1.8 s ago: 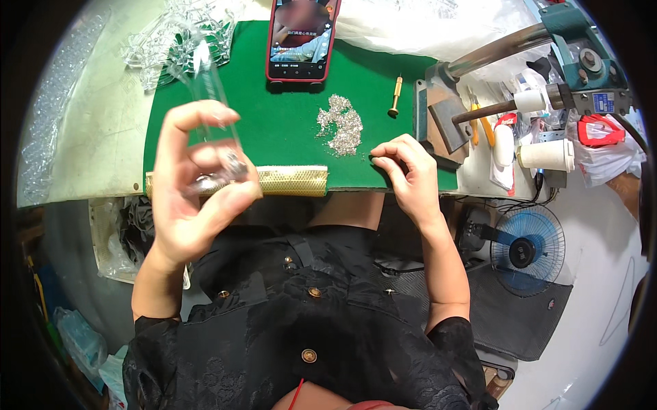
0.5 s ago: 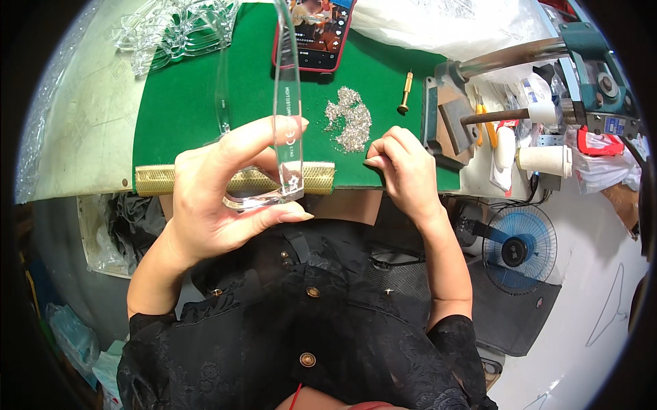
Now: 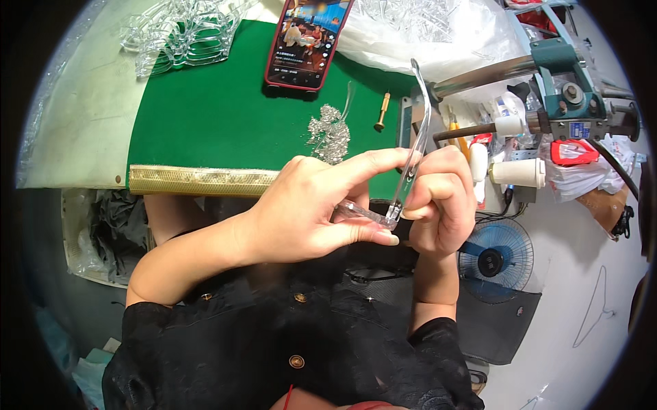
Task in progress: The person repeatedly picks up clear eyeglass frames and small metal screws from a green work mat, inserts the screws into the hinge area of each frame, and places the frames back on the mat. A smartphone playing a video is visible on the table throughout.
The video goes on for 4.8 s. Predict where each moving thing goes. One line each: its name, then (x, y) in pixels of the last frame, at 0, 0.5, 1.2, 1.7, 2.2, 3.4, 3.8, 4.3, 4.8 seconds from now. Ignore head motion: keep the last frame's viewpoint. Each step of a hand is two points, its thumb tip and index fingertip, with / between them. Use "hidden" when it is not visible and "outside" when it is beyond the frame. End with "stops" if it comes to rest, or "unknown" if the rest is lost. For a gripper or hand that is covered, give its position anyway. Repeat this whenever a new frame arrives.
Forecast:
clear eyeglass frame: (380, 190) (382, 192) (380, 191) (382, 190) (384, 184) (381, 184) (380, 186) (377, 175) (376, 173)
left hand: (375, 234)/(405, 152) (385, 235)/(408, 155) (380, 234)/(400, 155) (382, 233)/(404, 154) (387, 234)/(405, 148) (389, 233)/(403, 146) (386, 235)/(402, 149) (380, 227)/(398, 139) (382, 223)/(397, 134)
right hand: (395, 207)/(408, 195) (391, 213)/(406, 195) (395, 209)/(407, 192) (394, 210)/(411, 195) (393, 233)/(416, 190) (385, 265)/(407, 183) (391, 263)/(408, 181) (414, 236)/(414, 171) (395, 265)/(401, 179)

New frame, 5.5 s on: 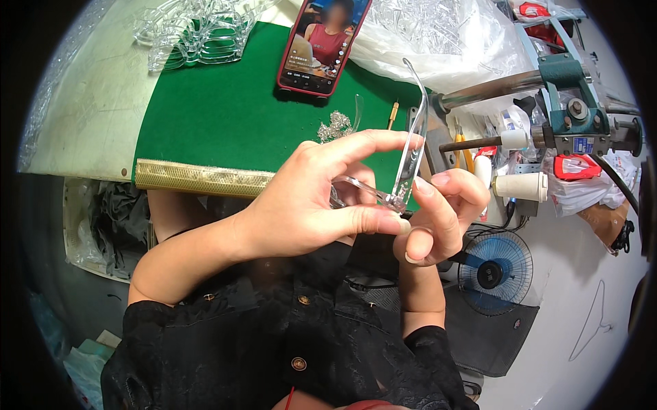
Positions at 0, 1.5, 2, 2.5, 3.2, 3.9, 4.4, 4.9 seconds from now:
clear eyeglass frame: (384, 179) (362, 165) (372, 175) (393, 195) (388, 195) (462, 167) (496, 148) (494, 144)
press lever with red ball knob: (620, 184) (620, 184) (620, 184) (620, 184) (620, 184) (620, 184) (620, 184) (596, 223)
left hand: (392, 228)/(410, 141) (358, 217)/(383, 121) (379, 225)/(396, 127) (383, 233)/(406, 153) (381, 231)/(403, 151) (448, 184)/(462, 157) (485, 157)/(484, 154) (486, 157)/(487, 154)
right hand: (398, 275)/(410, 184) (360, 179)/(367, 177) (361, 181)/(367, 178) (400, 206)/(418, 203) (391, 209)/(421, 201) (481, 181)/(478, 162) (516, 151)/(508, 154) (593, 233)/(602, 215)

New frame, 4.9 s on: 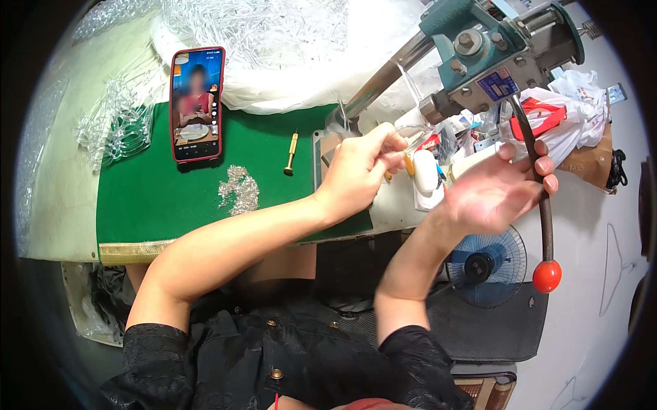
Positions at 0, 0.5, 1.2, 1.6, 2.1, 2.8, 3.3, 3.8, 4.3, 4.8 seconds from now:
clear eyeglass frame: (406, 135) (269, 179) (113, 245) (112, 232) (121, 238) (137, 239) (168, 239) (179, 241) (250, 244) (267, 243)
press lever with red ball knob: (542, 184) (549, 96) stops
left hand: (399, 154)/(401, 150) (263, 201)/(289, 135) (75, 214)/(95, 195) (95, 253)/(121, 179) (106, 260)/(124, 182) (128, 271)/(143, 186) (168, 279)/(172, 187) (182, 281)/(185, 192) (268, 284)/(253, 202) (285, 288)/(271, 205)
right hand: (565, 191)/(573, 161) (362, 206)/(371, 178) (282, 233)/(283, 207) (290, 217)/(290, 213) (285, 217)/(292, 216) (279, 212)/(284, 210) (289, 210)/(291, 211) (279, 216)/(285, 214) (287, 216)/(297, 222) (254, 260)/(276, 241)

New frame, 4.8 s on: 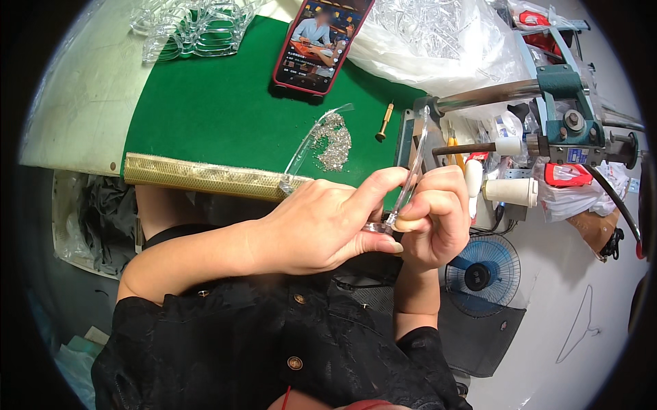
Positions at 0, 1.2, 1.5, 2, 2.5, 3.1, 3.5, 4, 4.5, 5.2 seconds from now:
clear eyeglass frame: (385, 205) (394, 205) (395, 206) (398, 205) (400, 203) (398, 204) (401, 195) (469, 163) (500, 155) (494, 145)
left hand: (392, 253)/(399, 170) (404, 252)/(404, 173) (405, 254)/(408, 174) (408, 253)/(414, 173) (410, 247)/(414, 171) (408, 250)/(416, 161) (416, 241)/(415, 151) (431, 180)/(428, 167) (476, 169)/(466, 159) (477, 164)/(464, 157)
right hand: (394, 220)/(406, 207) (386, 218)/(410, 207) (393, 225)/(415, 206) (394, 228)/(418, 203) (402, 216)/(419, 203) (411, 210)/(418, 202) (419, 207)/(421, 195) (474, 173)/(466, 163) (509, 157)/(508, 155) (602, 214)/(615, 201)

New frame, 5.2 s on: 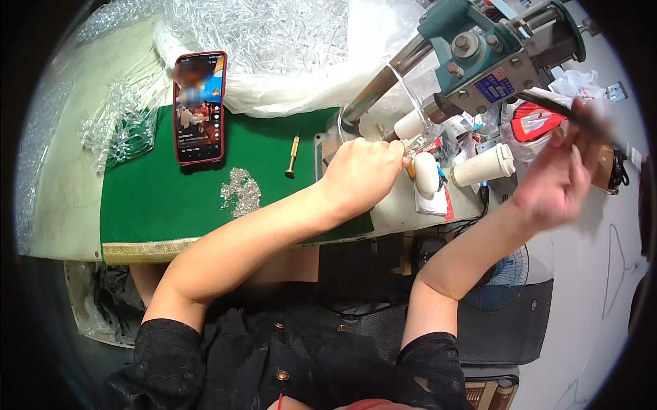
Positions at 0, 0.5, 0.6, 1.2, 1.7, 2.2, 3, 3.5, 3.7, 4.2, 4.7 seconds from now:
clear eyeglass frame: (411, 133) (75, 219) (56, 224) hidden hidden (66, 194) stops
clear eyeglass frame: hidden hidden hidden hidden hidden (82, 87) (139, 227) (152, 233) (161, 237) (264, 244) (264, 243)
tangled pile of clear eyeglass frames: (119, 125) (119, 125) (119, 125) (116, 135) (144, 139) (138, 144) stops
press lever with red ball knob: (580, 121) (560, 100) stops
left hand: (404, 163)/(387, 161) (73, 234)/(85, 219) (50, 237)/(58, 220) (125, 92)/(127, 64) (169, 61)/(156, 71) unknown
right hand: (583, 149)/(595, 122) (436, 70)/(411, 62) (432, 67)/(408, 60) (362, 187)/(368, 183) (288, 218)/(289, 217) (277, 256)/(275, 221) (282, 229)/(283, 225) (278, 222)/(283, 220) (279, 223)/(285, 221) (258, 268)/(277, 253) (261, 264)/(277, 247)

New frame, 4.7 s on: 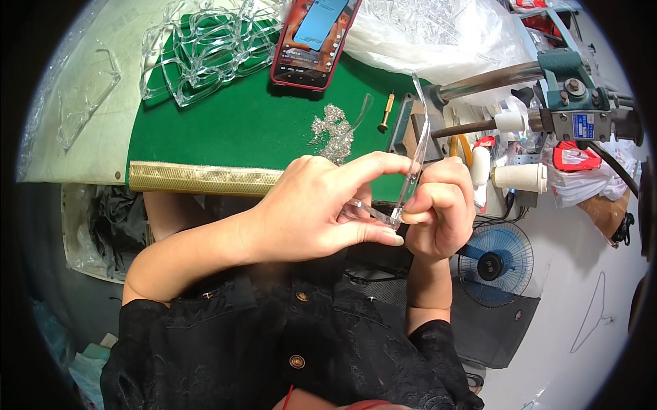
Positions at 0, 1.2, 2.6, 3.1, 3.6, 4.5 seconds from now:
clear eyeglass frame: (384, 193) (386, 191) (488, 123) (497, 120) (501, 115) (160, 129)
press lever with red ball knob: (619, 171) (619, 171) (619, 171) (619, 171) (622, 198) (605, 157)
left hand: (385, 236)/(407, 165) (387, 238)/(408, 165) (467, 143)/(474, 141) (479, 139)/(481, 136) (481, 134)/(483, 130) (95, 123)/(144, 93)
right hand: (393, 214)/(407, 200) (397, 211)/(415, 194) (504, 139)/(499, 134) (570, 166)/(568, 159) (622, 213)/(623, 193) (340, 170)/(358, 164)

